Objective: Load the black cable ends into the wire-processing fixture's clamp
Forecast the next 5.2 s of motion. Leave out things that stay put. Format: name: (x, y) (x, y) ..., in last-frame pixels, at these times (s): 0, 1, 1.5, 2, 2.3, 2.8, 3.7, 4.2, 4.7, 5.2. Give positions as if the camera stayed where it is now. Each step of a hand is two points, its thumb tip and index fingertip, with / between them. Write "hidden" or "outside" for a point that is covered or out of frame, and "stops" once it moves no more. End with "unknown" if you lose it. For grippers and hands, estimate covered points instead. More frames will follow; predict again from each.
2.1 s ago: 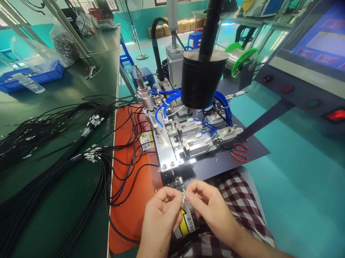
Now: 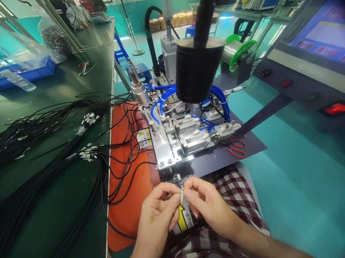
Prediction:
black cable with stripped wire end: (182, 196) (179, 187) (177, 178) stops
left hand: (182, 192)/(181, 197) (172, 191)/(177, 192) (166, 189)/(176, 180) stops
right hand: (181, 189)/(187, 198) (183, 179)/(188, 186) (181, 174)/(185, 180) (180, 173)/(185, 179) (181, 173)/(185, 178) (181, 173)/(185, 178) (182, 173)/(185, 180) stops

